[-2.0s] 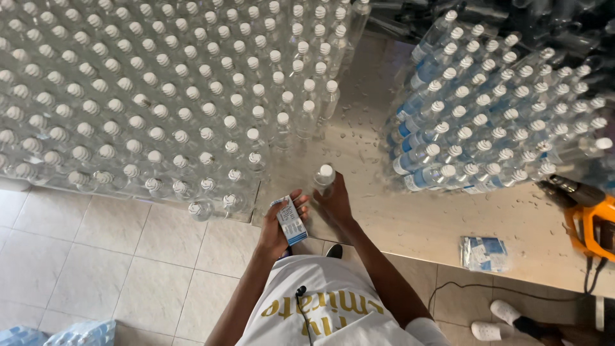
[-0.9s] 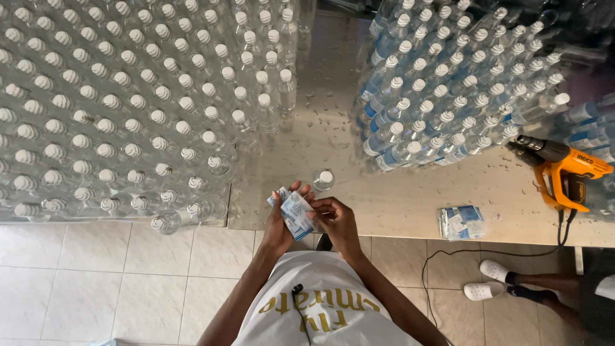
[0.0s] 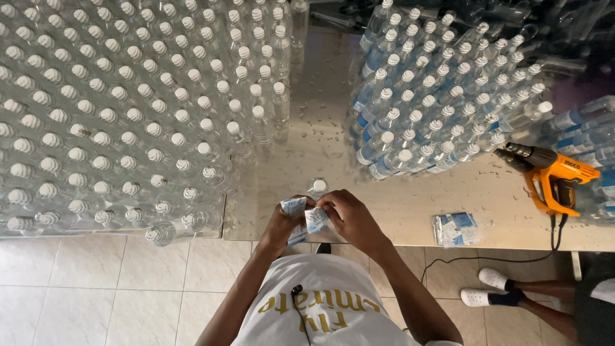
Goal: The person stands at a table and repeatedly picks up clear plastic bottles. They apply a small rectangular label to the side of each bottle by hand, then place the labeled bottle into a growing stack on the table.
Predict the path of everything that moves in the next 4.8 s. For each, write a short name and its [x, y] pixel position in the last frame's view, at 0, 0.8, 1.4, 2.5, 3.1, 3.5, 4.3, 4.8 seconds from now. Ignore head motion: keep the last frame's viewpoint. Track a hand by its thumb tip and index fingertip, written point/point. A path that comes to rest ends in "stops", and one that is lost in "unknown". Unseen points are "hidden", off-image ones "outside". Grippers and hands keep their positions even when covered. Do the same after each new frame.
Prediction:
stack of blue and white labels: [294, 217] [287, 173] [288, 184] [291, 202] [293, 202] [293, 202] [301, 208] [292, 202]
clear bottle with white cap: [316, 190] [316, 190] [315, 191] [315, 193] [315, 193] [315, 193] [318, 192] [357, 178]
blue and white sleeve label: [315, 219] [319, 182] [314, 190] [313, 198] [313, 198] [313, 198] [316, 198] [349, 183]
left hand: [311, 216]/[314, 204] [308, 171]/[305, 166] [303, 181]/[307, 177] [303, 206]/[301, 192] [303, 204]/[300, 192] [304, 203]/[300, 193] [310, 205]/[307, 201] [301, 201]/[301, 195]
right hand: [325, 207]/[319, 204] [341, 184]/[336, 181] [324, 201]/[329, 185] [312, 206]/[319, 172] [314, 202]/[317, 182] [311, 206]/[314, 186] [309, 204]/[328, 175] [337, 190]/[363, 180]

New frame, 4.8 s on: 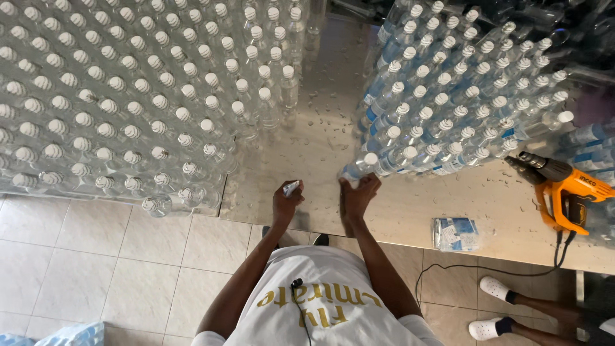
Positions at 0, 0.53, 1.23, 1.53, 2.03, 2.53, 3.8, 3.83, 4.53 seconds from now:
stack of blue and white labels: [291, 188] [245, 219] [260, 213] [283, 205] [290, 206] [286, 214] [292, 169] [292, 170] [292, 181]
clear bottle with white cap: [358, 169] [371, 160] stops
clear bottle with white cap: [218, 160] [218, 160] [285, 177] [315, 176] stops
blue and white sleeve label: [351, 174] [364, 165] stops
blue and white sleeve label: hidden hidden hidden hidden [294, 202] [302, 196] [312, 175] [312, 176] [311, 183]
left hand: [301, 189]/[301, 182] [243, 202]/[247, 194] [261, 196]/[271, 182] [286, 188]/[293, 177] [284, 184]/[296, 177] [300, 198]/[303, 193] [306, 170]/[310, 161] [305, 170]/[309, 161] [302, 185]/[306, 169]
right hand: [338, 180]/[366, 173] [271, 184]/[279, 176] [273, 190]/[291, 169] [321, 196]/[334, 182] [299, 203]/[307, 195] [315, 201]/[313, 198] [323, 186]/[325, 177] [323, 186]/[325, 175] [315, 193]/[317, 167]

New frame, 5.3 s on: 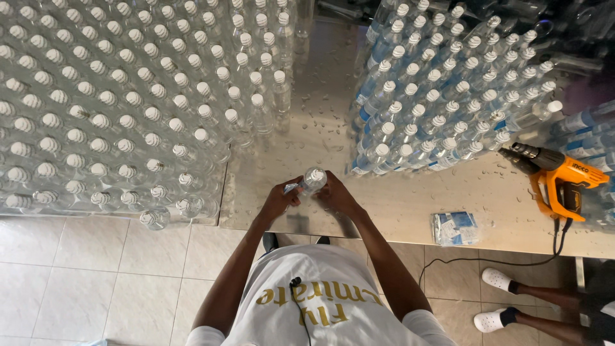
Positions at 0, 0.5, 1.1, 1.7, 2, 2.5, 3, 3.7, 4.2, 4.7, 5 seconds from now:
stack of blue and white labels: [290, 188] [298, 188] [308, 201] [246, 228] [226, 246] [233, 235] [274, 211] [288, 218] [281, 219] [268, 174] [271, 171]
clear bottle with white cap: [312, 182] [321, 184] [381, 178] stops
clear bottle with white cap: [193, 207] [193, 207] [193, 207] [193, 207] [193, 207] [222, 204] [297, 180] stops
blue and white sleeve label: [309, 187] [317, 189] [374, 181] stops
blue and white sleeve label: hidden hidden hidden hidden hidden hidden [279, 206] [304, 210] [301, 211] [299, 178] [299, 174]
left hand: [300, 189]/[302, 177] [310, 190]/[309, 179] [321, 187]/[323, 180] [244, 214]/[247, 196] [225, 229]/[231, 210] [230, 214]/[242, 197] [273, 191]/[283, 178] [276, 190]/[296, 185] [296, 207]/[298, 204] [288, 167]/[289, 166] [288, 165]/[290, 163]
right hand: [315, 196]/[316, 176] [310, 200]/[332, 166] [361, 186]/[396, 175] [248, 185]/[240, 168] [217, 217]/[222, 172] [241, 208]/[252, 173] [301, 199]/[328, 175] [306, 208]/[312, 194] [309, 205]/[301, 201] [309, 189]/[314, 183] [310, 185]/[314, 181]

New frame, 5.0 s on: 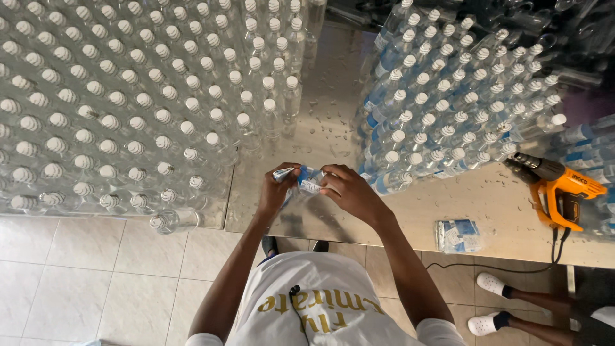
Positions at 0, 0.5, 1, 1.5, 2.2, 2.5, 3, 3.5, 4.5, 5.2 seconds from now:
stack of blue and white labels: [283, 176] [283, 184] [285, 196] [286, 196] [298, 194] [333, 187] [324, 186] [225, 253] [288, 217] [291, 216]
clear bottle with white cap: [309, 185] [309, 186] [307, 189] [308, 188] [320, 188] [356, 184] [368, 183] stops
clear bottle with white cap: [206, 187] [206, 187] [206, 187] [206, 187] [206, 187] [206, 187] [206, 187] [205, 190] [313, 191] [313, 191]
blue and white sleeve label: [310, 180] [308, 185] [304, 194] [306, 194] [317, 193] [349, 187] [360, 185] stops
left hand: [300, 171]/[301, 168] [297, 179]/[301, 172] [302, 198]/[295, 180] [300, 197]/[294, 183] [312, 198]/[307, 181] [345, 192]/[340, 178] [336, 190]/[331, 176] [214, 230]/[218, 216] [286, 195]/[294, 185] [278, 192]/[294, 186]
right hand: [322, 191]/[326, 187] [314, 197]/[321, 163] [311, 201]/[309, 176] [312, 202]/[309, 181] [319, 206]/[325, 179] [372, 217]/[378, 198] [333, 227]/[327, 216] [208, 199]/[215, 178] [323, 214]/[322, 216] [311, 214]/[308, 209]

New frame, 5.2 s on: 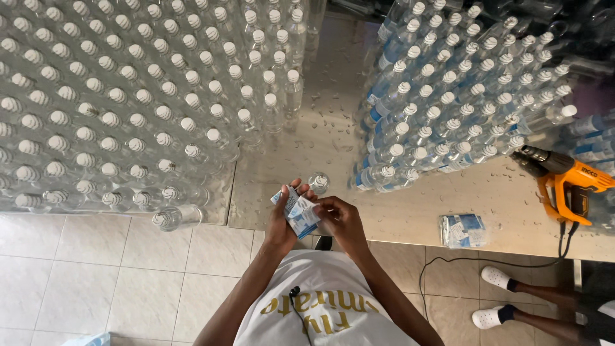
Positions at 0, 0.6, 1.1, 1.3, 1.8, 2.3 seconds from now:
stack of blue and white labels: [295, 211] [297, 209] [294, 176] [294, 177] [295, 178] [296, 188]
blue and white sleeve label: [304, 211] [315, 205] [319, 181] [318, 181] [315, 183] [315, 188]
left hand: [282, 187]/[298, 181] [312, 196]/[316, 196] [311, 175]/[312, 169] [311, 174]/[313, 170] [309, 175]/[312, 167] [314, 196]/[310, 175]
right hand: [315, 209]/[312, 204] [328, 204]/[329, 201] [330, 193]/[334, 190] [328, 196]/[331, 193] [327, 195]/[328, 189] [319, 199]/[321, 170]

